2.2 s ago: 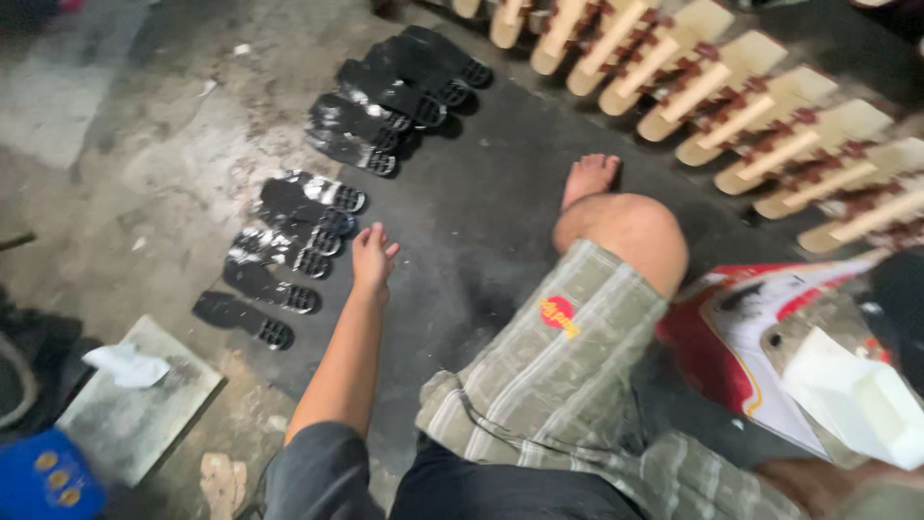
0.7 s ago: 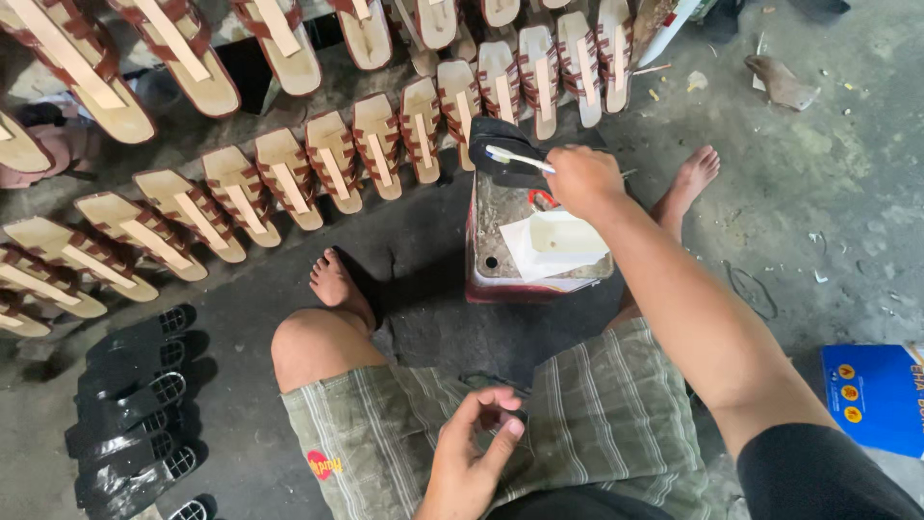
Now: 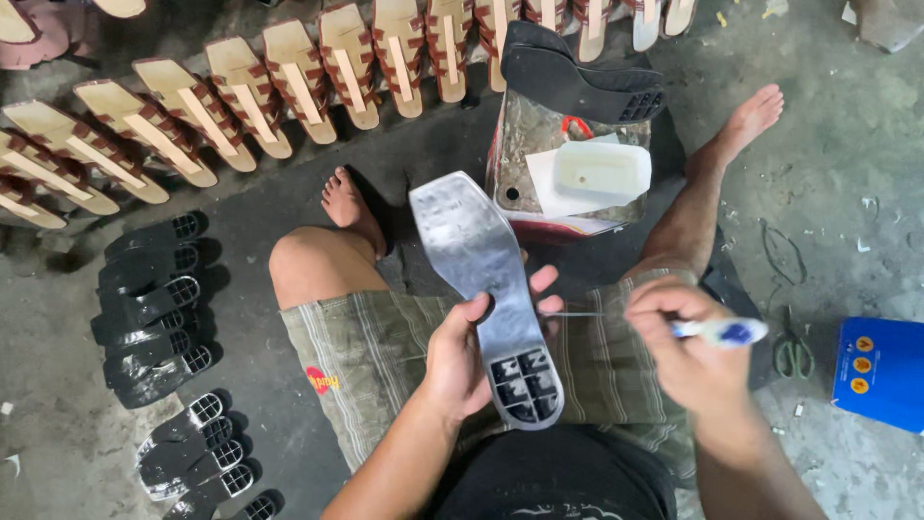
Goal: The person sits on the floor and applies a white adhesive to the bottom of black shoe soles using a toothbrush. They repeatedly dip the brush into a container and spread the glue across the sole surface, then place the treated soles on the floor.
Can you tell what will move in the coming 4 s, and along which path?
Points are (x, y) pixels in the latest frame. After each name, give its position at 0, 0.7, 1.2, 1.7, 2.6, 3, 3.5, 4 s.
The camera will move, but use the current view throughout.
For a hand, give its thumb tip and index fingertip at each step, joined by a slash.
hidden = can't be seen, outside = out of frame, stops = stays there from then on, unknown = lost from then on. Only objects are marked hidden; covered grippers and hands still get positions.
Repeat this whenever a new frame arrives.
white and blue toothbrush: (710, 331) (755, 186) (647, 176) (564, 294) (564, 312) (564, 347) (570, 323) (626, 179)
black shoe sole: (491, 296) (485, 377) (486, 391) (509, 381) (508, 380) (490, 372) (493, 368) (517, 388)
left hand: (481, 296)/(524, 265) (459, 344)/(514, 343) (420, 328)/(488, 310) (418, 316)/(505, 278) (412, 315)/(507, 281) (396, 314)/(504, 294) (389, 314)/(503, 292) (441, 336)/(523, 331)
right hand: (644, 312)/(647, 312) (777, 213)/(784, 194) (674, 195)/(666, 184) (579, 308)/(573, 289) (579, 325)/(577, 313) (588, 338)/(581, 322) (589, 334)/(583, 322) (647, 192)/(642, 185)

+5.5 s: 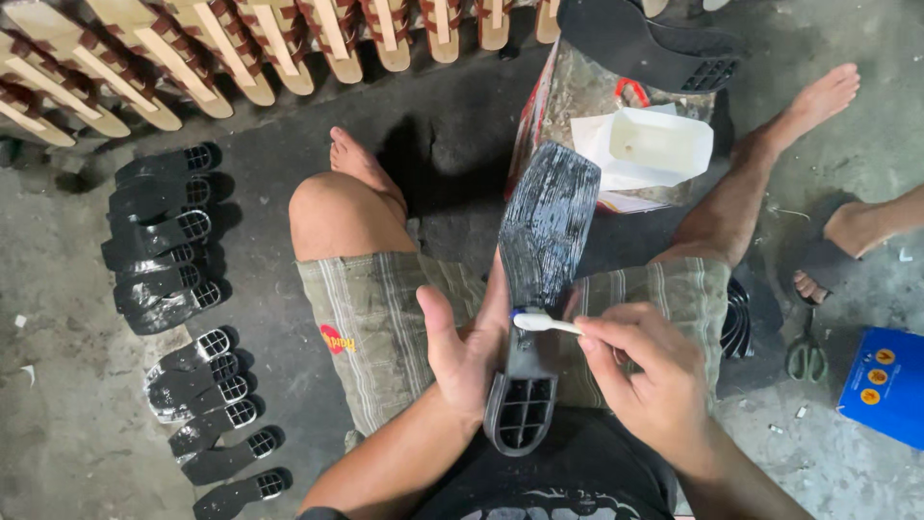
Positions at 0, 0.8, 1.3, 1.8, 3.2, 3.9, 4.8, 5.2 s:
white and blue toothbrush: (566, 326) (581, 388) (630, 273) (682, 149) (591, 324) (568, 307) (594, 239) (577, 258)
black shoe sole: (537, 296) (503, 277) (522, 245) (501, 238) (412, 377) (440, 371) (294, 362) (195, 423)
left hand: (410, 294)/(524, 231) (377, 271)/(495, 196) (515, 331)/(517, 260) (483, 307)/(514, 271) (511, 336)/(498, 303) (487, 292)/(486, 272) (289, 369)/(293, 346) (283, 341)/(278, 330)
right hand: (585, 337)/(586, 321) (585, 397)/(583, 369) (617, 307)/(617, 283) (702, 171)/(697, 160) (607, 329)/(609, 315) (596, 304)/(600, 287) (585, 251)/(602, 249) (573, 271)/(587, 270)

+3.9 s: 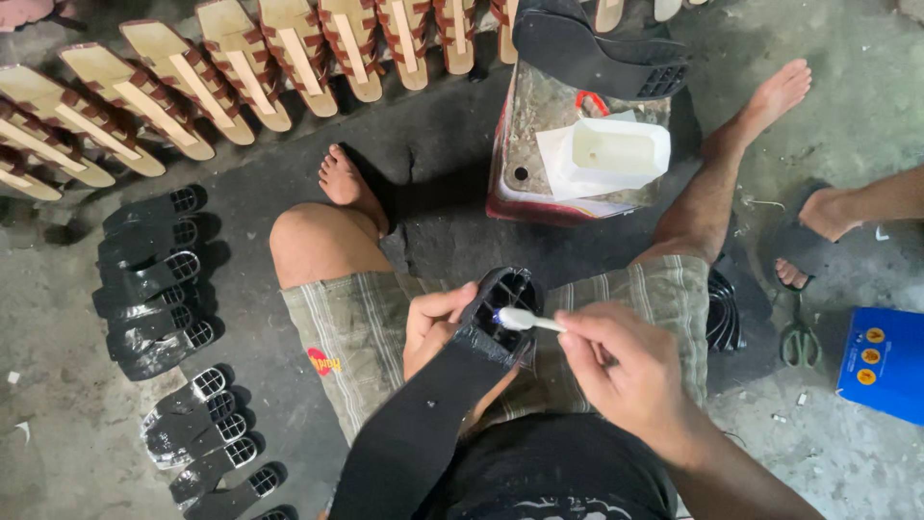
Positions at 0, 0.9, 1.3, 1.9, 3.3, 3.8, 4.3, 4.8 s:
white and blue toothbrush: (549, 324) (577, 252) (562, 271) (732, 67) (614, 252) (666, 166) (595, 301) (612, 266)
black shoe sole: (433, 397) (295, 399) (200, 466) stops
black shoe sole: (598, 62) (598, 62) (598, 62) (598, 62) (493, 298) (506, 379) (550, 369) (556, 381)
left hand: (471, 315)/(469, 297) (289, 407)/(291, 384) (280, 379)/(274, 369) (566, 299)/(553, 259) (448, 270)/(503, 227) (463, 316)/(526, 320) (452, 303)/(537, 263) (452, 319)/(554, 284)
right hand: (575, 318)/(577, 302) (569, 264)/(585, 261) (559, 285)/(573, 282) (704, 100)/(726, 83) (618, 285)/(620, 270) (699, 180)/(691, 169) (616, 312)/(612, 296) (635, 296)/(632, 276)

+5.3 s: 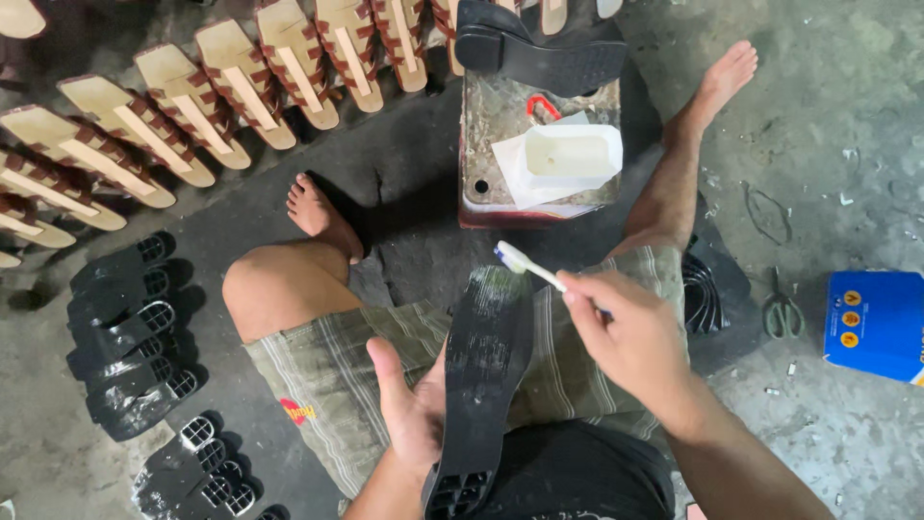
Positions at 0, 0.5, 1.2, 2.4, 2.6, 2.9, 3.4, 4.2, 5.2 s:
white and blue toothbrush: (549, 276) (585, 281) (601, 161) (531, 303) (519, 358) (528, 395) (574, 405) (580, 148) (557, 341)
black shoe sole: (479, 390) (477, 397) (492, 384) (497, 358) (481, 340) (483, 338) (446, 316) (474, 319) (421, 286)
left hand: (369, 351)/(484, 320) (358, 355)/(485, 325) (417, 335)/(501, 333) (373, 348)/(483, 288) (366, 344)/(462, 275) (365, 340)/(462, 273) (341, 333)/(419, 255) (471, 350)/(484, 325) (443, 373)/(450, 312)
right hand: (568, 304)/(563, 286) (604, 298)/(598, 278) (630, 178)/(627, 172) (559, 328)/(554, 310) (551, 368)/(545, 352) (555, 382)/(545, 365) (535, 424)/(529, 375) (607, 157)/(602, 151) (581, 341)/(576, 326)

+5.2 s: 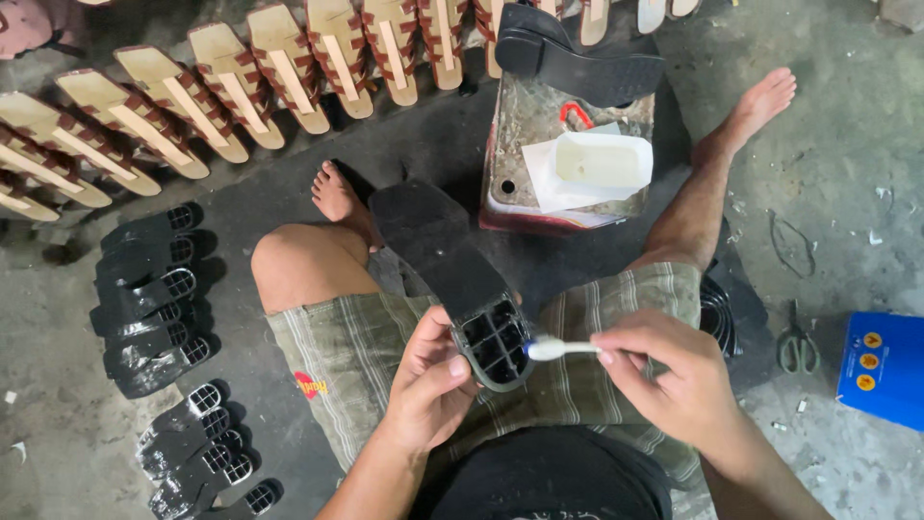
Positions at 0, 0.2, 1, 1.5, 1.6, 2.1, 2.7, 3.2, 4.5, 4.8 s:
white and blue toothbrush: (577, 348) (567, 362) (536, 378) (622, 246) (637, 248) (671, 223) (675, 165) (630, 67) (641, 164) (700, 222)
black shoe sole: (452, 279) (416, 292) (436, 404) (252, 306) (197, 271) (270, 424) outside hidden hidden hidden
black shoe sole: (579, 64) (579, 64) (579, 64) (579, 64) (579, 64) (579, 64) (579, 64) (599, 77) (533, 396) (507, 383)
left hand: (463, 368)/(474, 308) (471, 386)/(465, 298) (465, 347)/(450, 323) (378, 347)/(330, 269) (272, 342)/(232, 273) (290, 428)/(274, 422) (347, 293)/(327, 265) (512, 281)/(502, 248) (464, 336)/(540, 332) (437, 320)/(515, 307)
right hand: (601, 351)/(598, 335) (599, 359)/(600, 347) (563, 360)/(560, 341) (634, 274)/(635, 264) (646, 267)/(648, 261) (624, 241)/(636, 237) (649, 187)/(666, 175) (640, 102)/(650, 82) (674, 181)/(661, 171) (727, 221)/(719, 214)

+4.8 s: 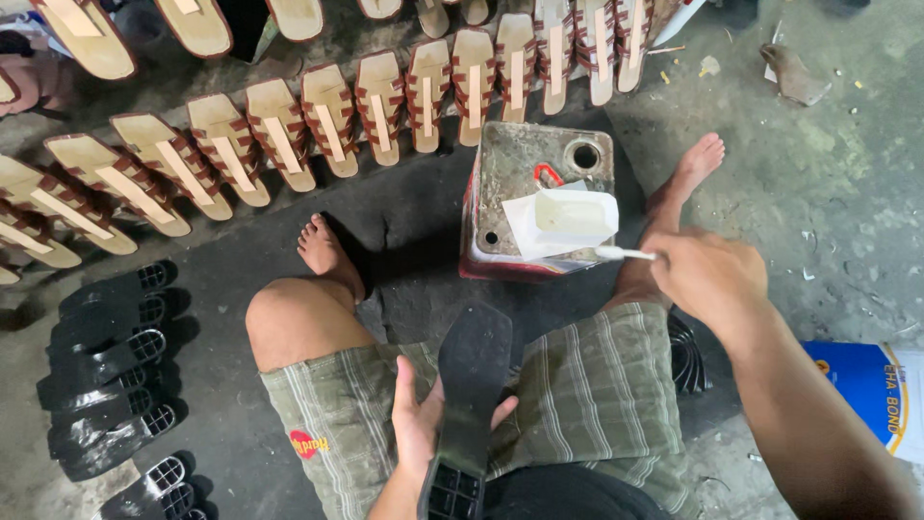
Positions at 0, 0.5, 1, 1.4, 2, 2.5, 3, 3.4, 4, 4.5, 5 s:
white and blue toothbrush: (632, 254) (550, 321) (567, 291) (545, 335) (580, 305) (572, 332) (594, 227) (616, 251) (530, 398) (533, 378) (540, 373)
black shoe sole: (466, 412) (503, 407) (515, 414) (512, 410) (504, 410) (508, 408) (513, 426) (487, 384) (502, 373) (509, 358) (514, 360)
left hand: (399, 357)/(474, 341) (416, 353)/(504, 326) (426, 358)/(516, 339) (414, 357)/(515, 341) (399, 365)/(505, 346) (392, 363)/(505, 345) (436, 376)/(515, 374) (391, 363)/(483, 335) (387, 368)/(486, 317) (388, 379)/(483, 311) (385, 390)/(486, 305)
right hand: (654, 253)/(647, 247) (563, 337)/(560, 322) (590, 314)/(588, 298) (569, 349)/(565, 337) (603, 332)/(600, 314) (603, 346)/(600, 335) (616, 238)/(614, 232) (636, 257)/(635, 252) (556, 391)/(552, 376) (560, 385)/(560, 370) (573, 388)/(568, 370)

